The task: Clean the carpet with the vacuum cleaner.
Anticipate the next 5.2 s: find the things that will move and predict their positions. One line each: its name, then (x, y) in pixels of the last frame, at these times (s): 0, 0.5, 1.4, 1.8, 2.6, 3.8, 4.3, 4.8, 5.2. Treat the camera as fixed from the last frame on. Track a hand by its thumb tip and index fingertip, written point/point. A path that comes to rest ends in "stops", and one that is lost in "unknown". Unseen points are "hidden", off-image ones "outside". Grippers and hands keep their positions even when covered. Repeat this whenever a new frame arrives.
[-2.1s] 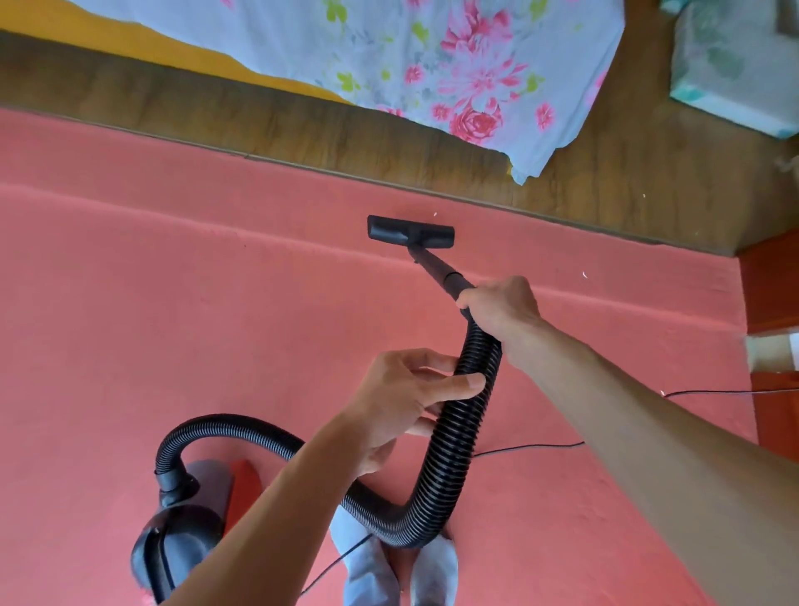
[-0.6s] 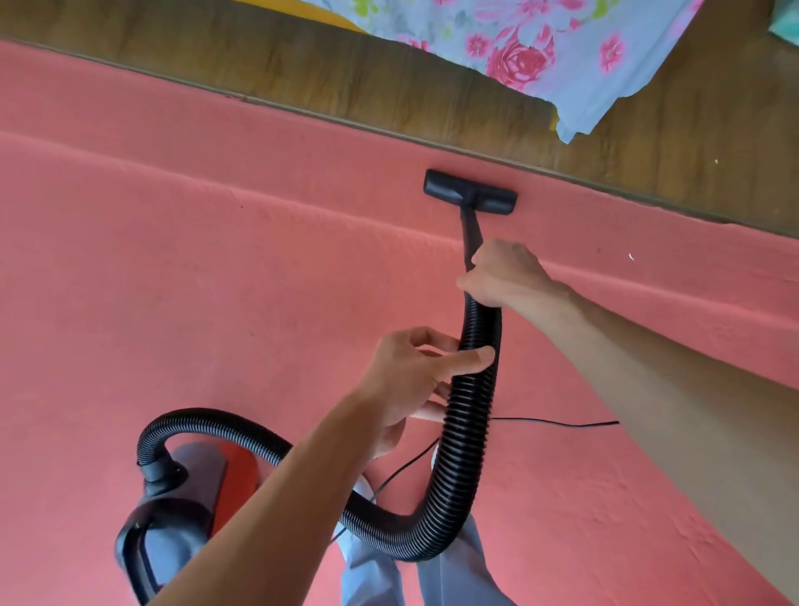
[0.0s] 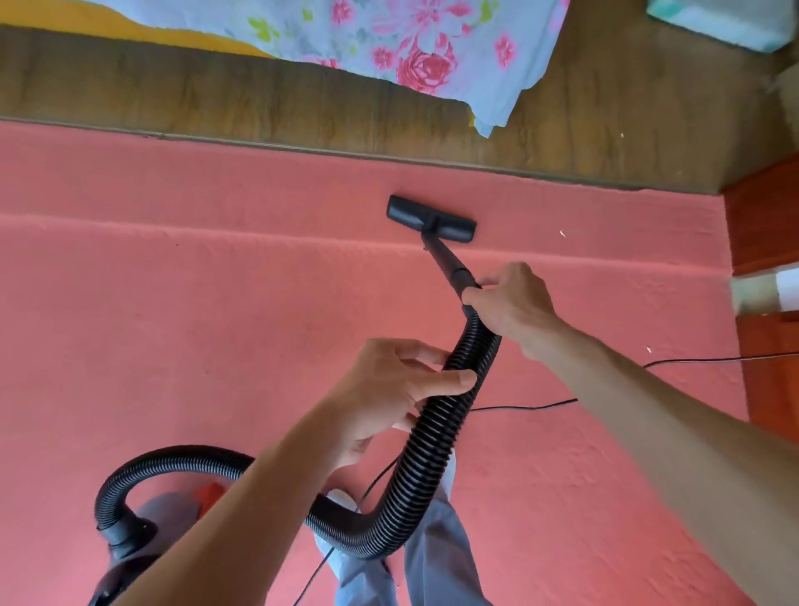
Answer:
black vacuum wand with hose and floor nozzle: (474, 300) (590, 299) (617, 307) (620, 310) (659, 475) (704, 452) (729, 404) outside outside
left hand: (475, 381)/(461, 368) (599, 354)/(585, 346) (626, 363)/(606, 360) (637, 362)/(614, 356) (654, 547)/(631, 538) (705, 496)/(676, 484) (734, 442)/(715, 426) outside outside
right hand: (470, 297)/(470, 298) (577, 282)/(585, 284) (591, 305)/(598, 307) (595, 302)/(602, 298) (626, 458)/(621, 456) (666, 436)/(664, 436) (699, 388)/(698, 395) (776, 376)/(785, 383) (766, 364)/(762, 377)

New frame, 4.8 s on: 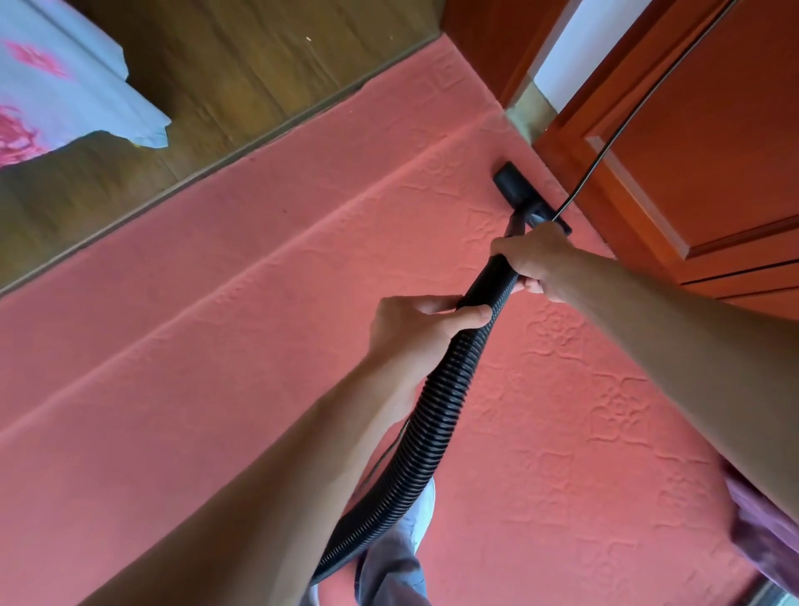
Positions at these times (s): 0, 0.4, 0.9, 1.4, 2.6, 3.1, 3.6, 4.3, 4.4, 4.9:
black vacuum wand with hose and floor nozzle: (503, 262) (488, 253) (305, 211) (416, 222) (280, 131) (269, 121) (278, 111) (322, 128) (340, 134) (329, 165)
left hand: (495, 313)/(481, 303) (471, 290)/(461, 290) (168, 245)/(189, 239) (391, 252)/(377, 260) (233, 174)/(247, 195) (221, 178)/(224, 186) (241, 155)/(253, 175) (277, 182)/(279, 191) (310, 180)/(308, 191) (274, 223)/(275, 230)
right hand: (496, 253)/(507, 256) (481, 247)/(496, 255) (326, 223)/(342, 229) (420, 220)/(442, 224) (285, 130)/(317, 135) (276, 129)/(303, 133) (285, 117)/(308, 117) (335, 137)/(352, 145) (343, 135)/(364, 141) (341, 174)/(360, 183)

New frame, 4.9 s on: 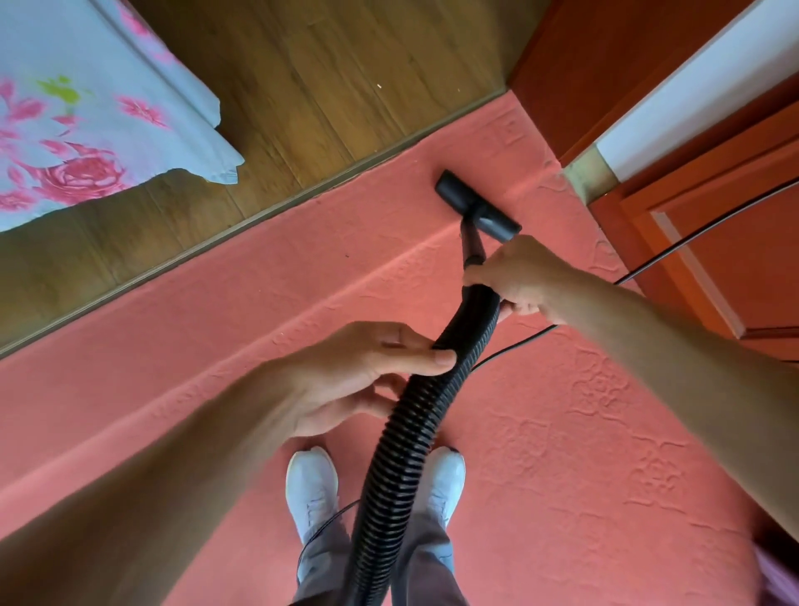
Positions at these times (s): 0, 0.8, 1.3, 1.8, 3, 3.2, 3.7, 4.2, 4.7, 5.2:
black vacuum wand with hose and floor nozzle: (479, 290) (506, 392) outside hidden hidden hidden hidden hidden hidden hidden
left hand: (463, 377)/(449, 371) (520, 472)/(507, 477) outside unknown
right hand: (469, 281)/(481, 287) (489, 365)/(498, 362) outside unknown

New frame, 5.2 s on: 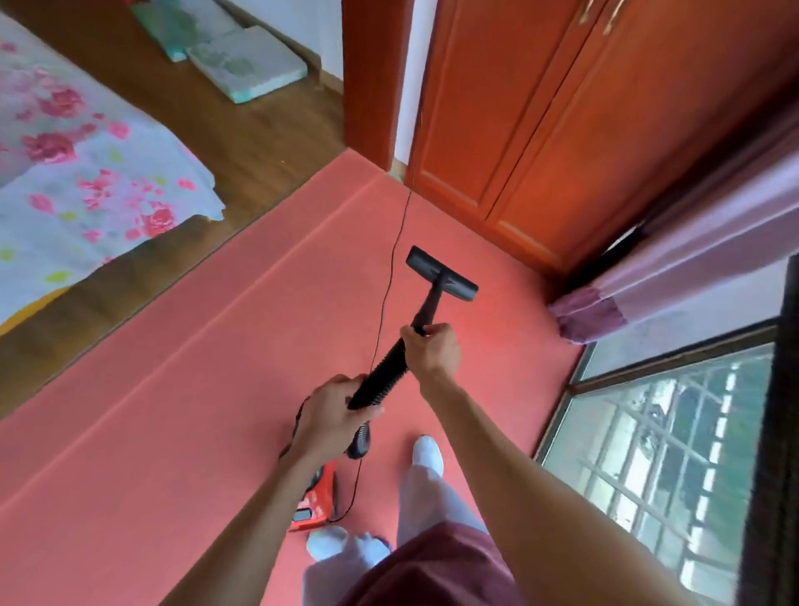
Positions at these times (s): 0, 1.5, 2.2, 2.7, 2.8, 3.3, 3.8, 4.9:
black vacuum wand with hose and floor nozzle: (407, 345) (476, 307) (495, 336) (491, 331) (494, 325) (487, 328) (460, 294) (442, 299)
left hand: (384, 408)/(375, 396) (481, 288)/(469, 300) (483, 315)/(474, 323) (490, 313)/(480, 321) (491, 310)/(481, 317) (476, 306)/(481, 309) (460, 282)/(460, 281) (443, 288)/(441, 285)
right hand: (406, 329)/(415, 335) (475, 283)/(478, 288) (490, 313)/(491, 315) (489, 306)/(493, 314) (491, 303)/(497, 309) (479, 303)/(480, 311) (452, 271)/(457, 278) (435, 279)/(442, 279)

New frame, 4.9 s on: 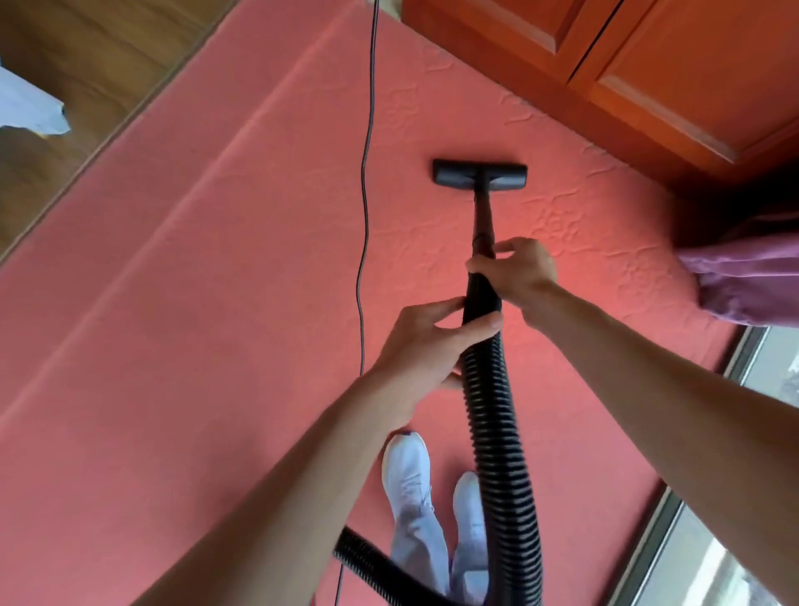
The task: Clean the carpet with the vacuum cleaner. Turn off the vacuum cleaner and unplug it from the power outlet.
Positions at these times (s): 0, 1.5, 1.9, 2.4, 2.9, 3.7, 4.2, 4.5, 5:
black vacuum wand with hose and floor nozzle: (483, 275) (464, 372) (513, 275) stops
left hand: (506, 322)/(494, 299) (483, 429)/(471, 405) (443, 447)/(444, 444) outside unknown
right hand: (472, 258)/(489, 250) (467, 403)/(465, 382) (503, 408)/(500, 393) (548, 536)/(527, 475) unknown

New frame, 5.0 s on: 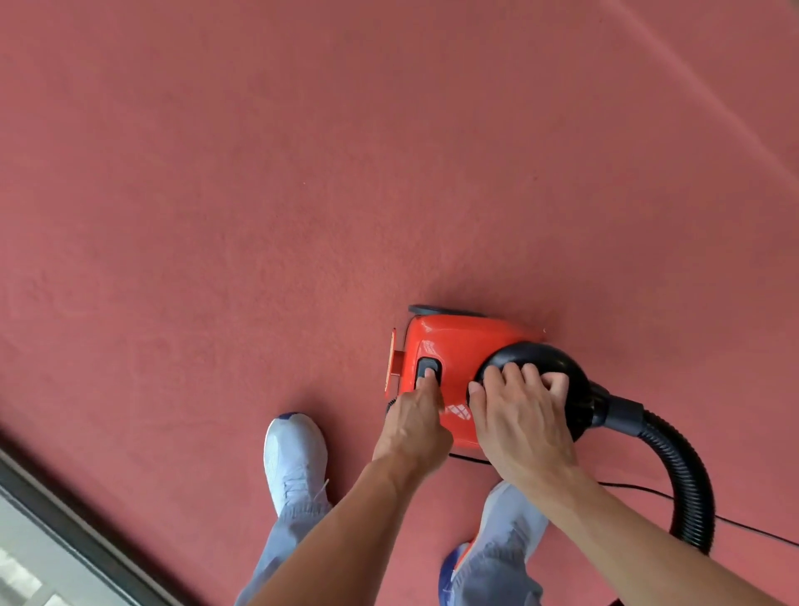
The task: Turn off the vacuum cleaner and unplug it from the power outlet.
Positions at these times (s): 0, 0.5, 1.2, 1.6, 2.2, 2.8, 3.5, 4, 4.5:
left hand: (420, 421)/(437, 396) (431, 309)/(434, 312) unknown
right hand: (481, 380)/(496, 401) (539, 325)/(544, 337) unknown

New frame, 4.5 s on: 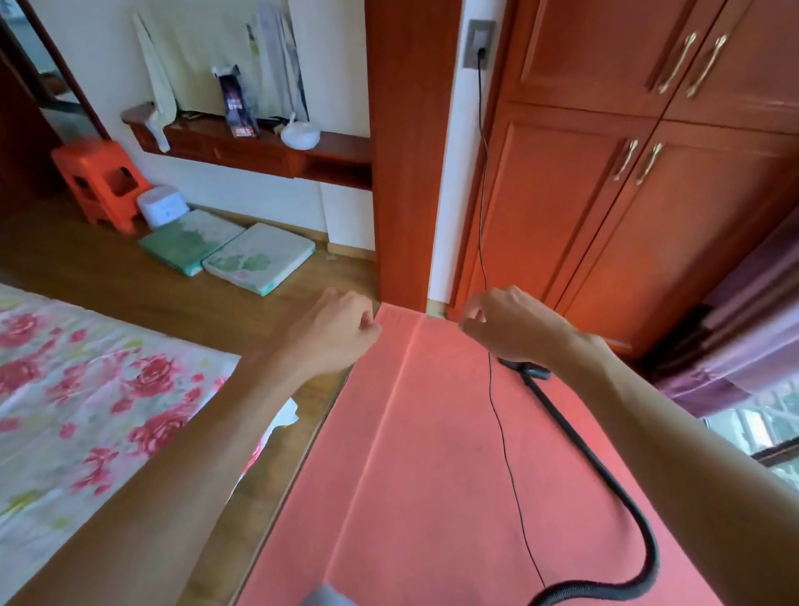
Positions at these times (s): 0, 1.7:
left hand: (378, 319)/(365, 336) (458, 96)/(451, 105)
right hand: (464, 317)/(464, 324) (484, 56)/(486, 62)

